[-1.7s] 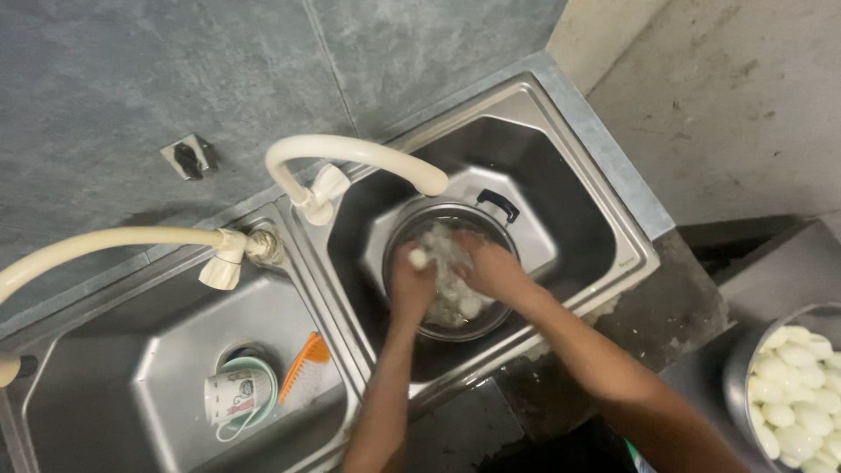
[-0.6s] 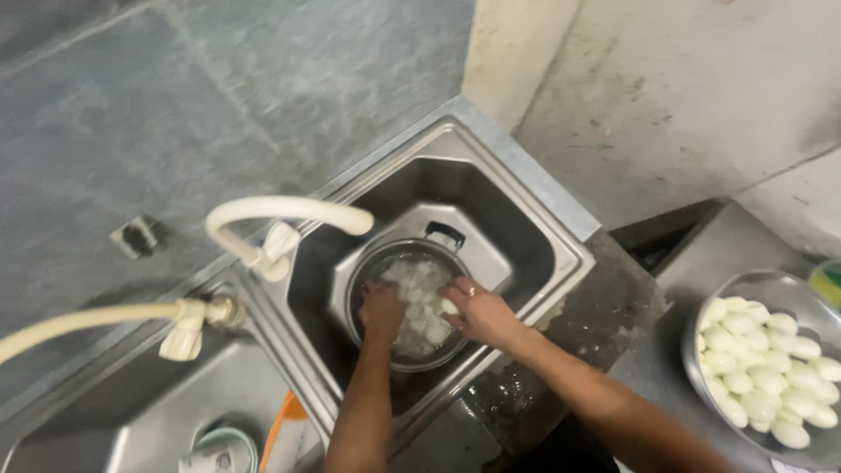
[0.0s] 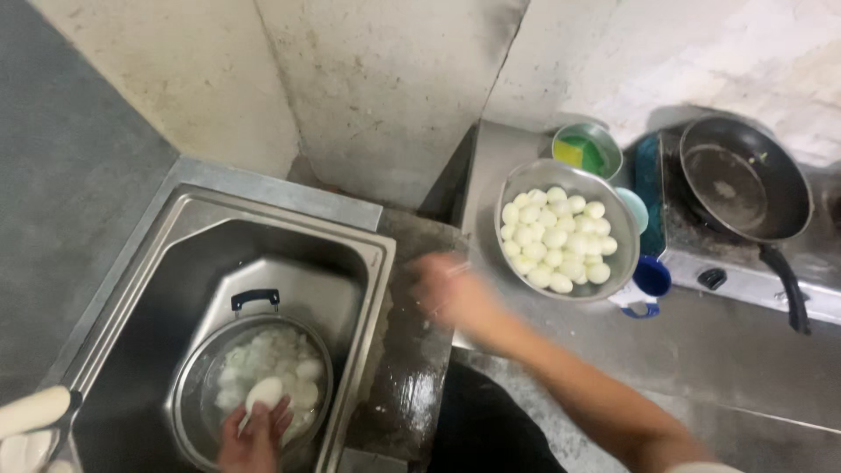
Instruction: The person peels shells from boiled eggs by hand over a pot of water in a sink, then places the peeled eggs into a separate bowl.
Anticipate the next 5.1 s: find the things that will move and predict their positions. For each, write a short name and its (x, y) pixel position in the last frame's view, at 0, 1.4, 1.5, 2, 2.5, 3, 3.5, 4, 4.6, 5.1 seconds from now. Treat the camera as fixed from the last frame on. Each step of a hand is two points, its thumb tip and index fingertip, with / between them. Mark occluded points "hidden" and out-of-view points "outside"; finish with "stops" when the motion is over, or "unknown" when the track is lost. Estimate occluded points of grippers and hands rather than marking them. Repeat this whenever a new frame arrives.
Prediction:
boiled egg: (264, 393) (338, 408) (315, 397) (300, 418) (292, 418) (271, 394) (286, 361) (283, 409) (283, 394) (274, 404)
left hand: (259, 400)/(248, 396) (282, 422)/(252, 401) (309, 430)/(264, 409) (327, 422)/(275, 412) (319, 417)/(272, 409) (281, 398)/(267, 382) (264, 370)/(289, 352) (242, 406)/(279, 387) (262, 405)/(268, 379) (253, 414)/(261, 392)
right hand: (433, 291)/(421, 274) (343, 418)/(322, 392) (330, 416)/(318, 396) (303, 431)/(278, 398) (298, 403)/(289, 397) (293, 342)/(289, 342) (292, 375)/(268, 359) (305, 374)/(279, 345) (296, 397)/(275, 382) (308, 346)/(294, 333)

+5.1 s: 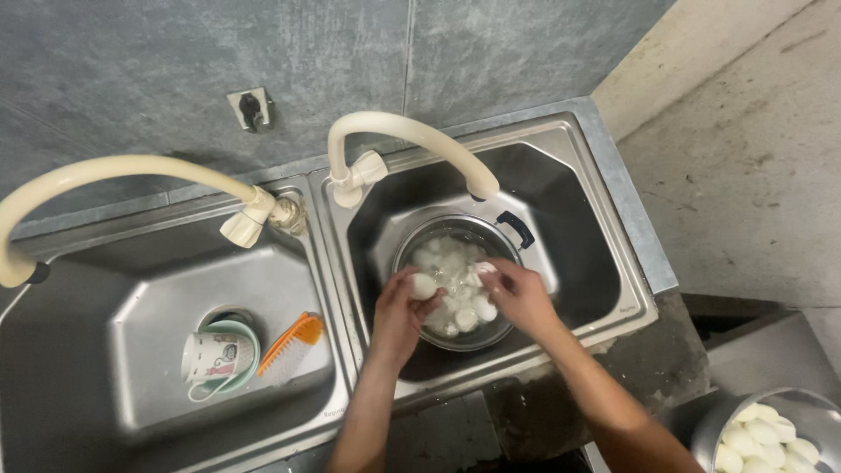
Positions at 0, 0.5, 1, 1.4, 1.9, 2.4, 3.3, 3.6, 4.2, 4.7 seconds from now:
boiled egg: (422, 285) (486, 295) (551, 304) hidden hidden hidden hidden hidden hidden hidden
boiled egg: hidden hidden hidden (427, 265) (396, 314) (400, 298) (463, 326) (453, 324) (443, 269) (476, 288)
left hand: (409, 277)/(420, 268) (443, 256)/(434, 248) (424, 287)/(412, 277) (433, 271)/(424, 260) (362, 302)/(354, 269) (412, 287)/(406, 269) (474, 350)/(461, 305) (465, 342)/(454, 299) (439, 256)/(448, 255) (445, 266)/(469, 268)
right hand: (481, 280)/(479, 262) (463, 265)/(456, 238) (543, 302)/(554, 299) (600, 349)/(615, 328) (395, 326)/(395, 299) (423, 316)/(417, 287) (477, 320)/(467, 307) (477, 309)/(467, 308) (465, 279)/(461, 258) (477, 303)/(478, 271)

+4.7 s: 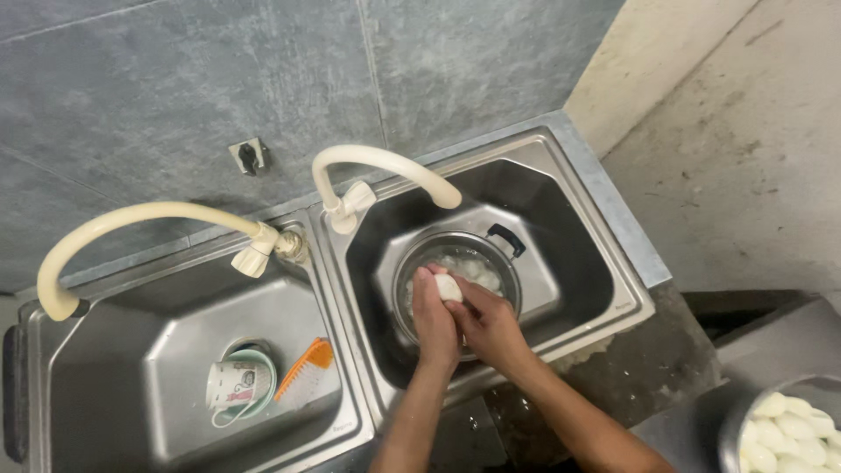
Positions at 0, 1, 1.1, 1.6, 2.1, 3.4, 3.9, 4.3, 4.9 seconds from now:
boiled egg: (447, 288) (444, 304) (438, 307) (436, 308) (417, 307) (444, 305) (428, 291) (413, 287) (447, 276)
left hand: (417, 271)/(440, 272) (399, 280)/(445, 293) (400, 280)/(444, 295) (399, 282)/(443, 297) (402, 286)/(423, 289) (422, 298)/(433, 287) (408, 289)/(424, 285) (394, 284)/(415, 280) (441, 303)/(436, 294)
right hand: (447, 301)/(446, 271) (449, 327)/(447, 283) (443, 326)/(436, 290) (443, 320)/(437, 291) (469, 271)/(460, 265) (452, 320)/(440, 290) (431, 317)/(424, 272) (436, 283)/(434, 265) (445, 282)/(450, 260)

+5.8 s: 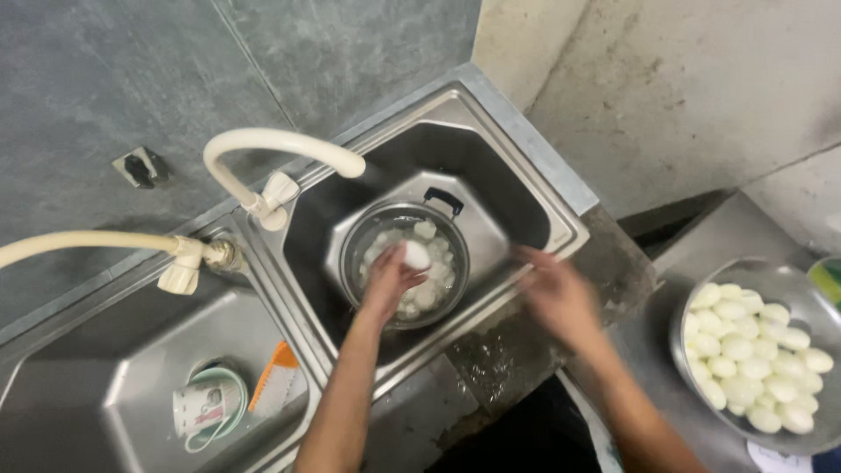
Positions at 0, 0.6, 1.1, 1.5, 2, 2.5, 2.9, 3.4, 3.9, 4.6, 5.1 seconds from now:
boiled egg: (415, 255) (405, 256) (398, 258) (383, 269) (373, 285) (464, 280) hidden hidden hidden hidden hidden
handful of boiled eggs: hidden hidden hidden hidden (444, 260) (474, 290) (716, 347) (759, 349) stops
boiled egg: hidden hidden hidden hidden hidden hidden hidden hidden (387, 250) (720, 292) (753, 332)
left hand: (400, 245)/(411, 245) (398, 261)/(393, 254) (399, 268)/(391, 254) (392, 264)/(376, 254) (361, 278)/(378, 278) (441, 287)/(435, 268) (406, 252)/(398, 250) (423, 252)/(413, 247) (402, 268)/(387, 244) (444, 285)/(446, 271) (400, 226)/(396, 217)
right hand: (536, 291)/(537, 265) (437, 271)/(439, 273) (441, 288)/(442, 282) (435, 291)/(432, 289) (451, 235)/(427, 244) (488, 269)/(459, 275) (727, 346)/(723, 346) (666, 288)/(687, 273) (401, 256)/(393, 240) (712, 295)/(723, 288) (559, 276)/(559, 243)

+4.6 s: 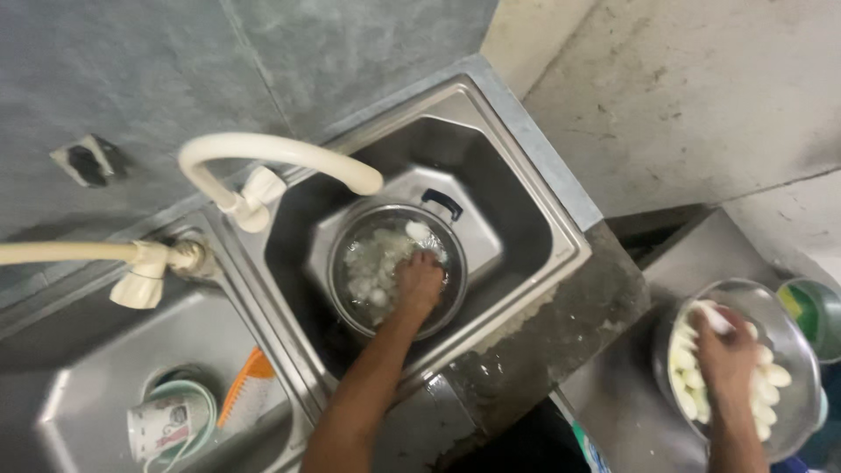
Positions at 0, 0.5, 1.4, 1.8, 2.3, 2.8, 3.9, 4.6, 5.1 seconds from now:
boiled egg: (715, 319) (744, 360) hidden hidden hidden hidden hidden hidden hidden
handful of boiled eggs: hidden hidden hidden hidden (466, 255) (464, 285) (452, 262) (680, 370) hidden
boiled egg: hidden hidden hidden hidden hidden (381, 294) (372, 246) (644, 358) hidden
left hand: (432, 290)/(433, 275) (391, 231)/(386, 220) (381, 265)/(379, 243) (413, 309)/(409, 300) (401, 316)/(394, 296) (392, 270)/(389, 273) (371, 245)/(378, 245) (658, 375)/(634, 358) (413, 270)/(409, 270)
right hand: (697, 314)/(706, 307) (557, 292)/(559, 259) (424, 267)/(425, 260) (417, 273)/(411, 254) (465, 225)/(448, 235) (441, 274)/(428, 263) (443, 272)/(441, 246) (658, 376)/(693, 365) (689, 414)/(724, 410)

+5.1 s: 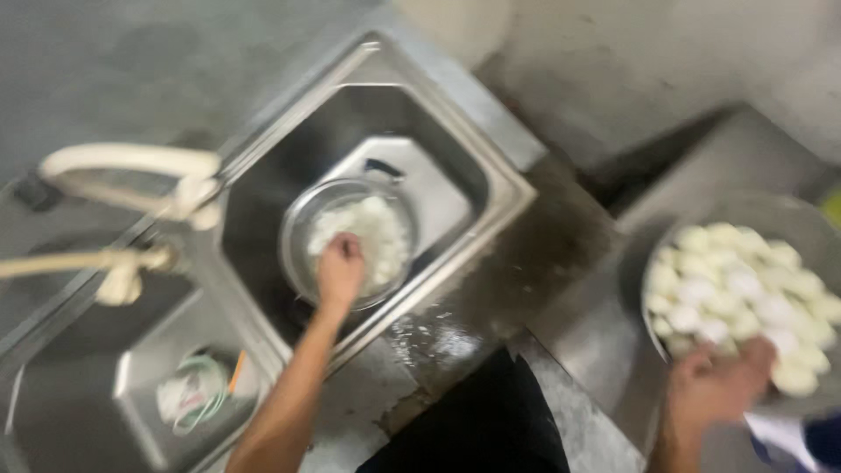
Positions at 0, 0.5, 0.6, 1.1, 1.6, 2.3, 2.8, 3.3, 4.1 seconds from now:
clump of eggshells: (364, 240) (364, 240) (364, 240) (375, 283) (375, 271) (392, 282) (378, 283) (321, 234) (305, 231)
left hand: (366, 241)/(367, 241) (381, 256)/(364, 242) (378, 253)/(364, 242) (384, 254)/(369, 228) (381, 249)/(368, 222) (396, 251)/(397, 258) (373, 251)/(386, 262) (304, 207)/(310, 222) (291, 211)/(300, 219)

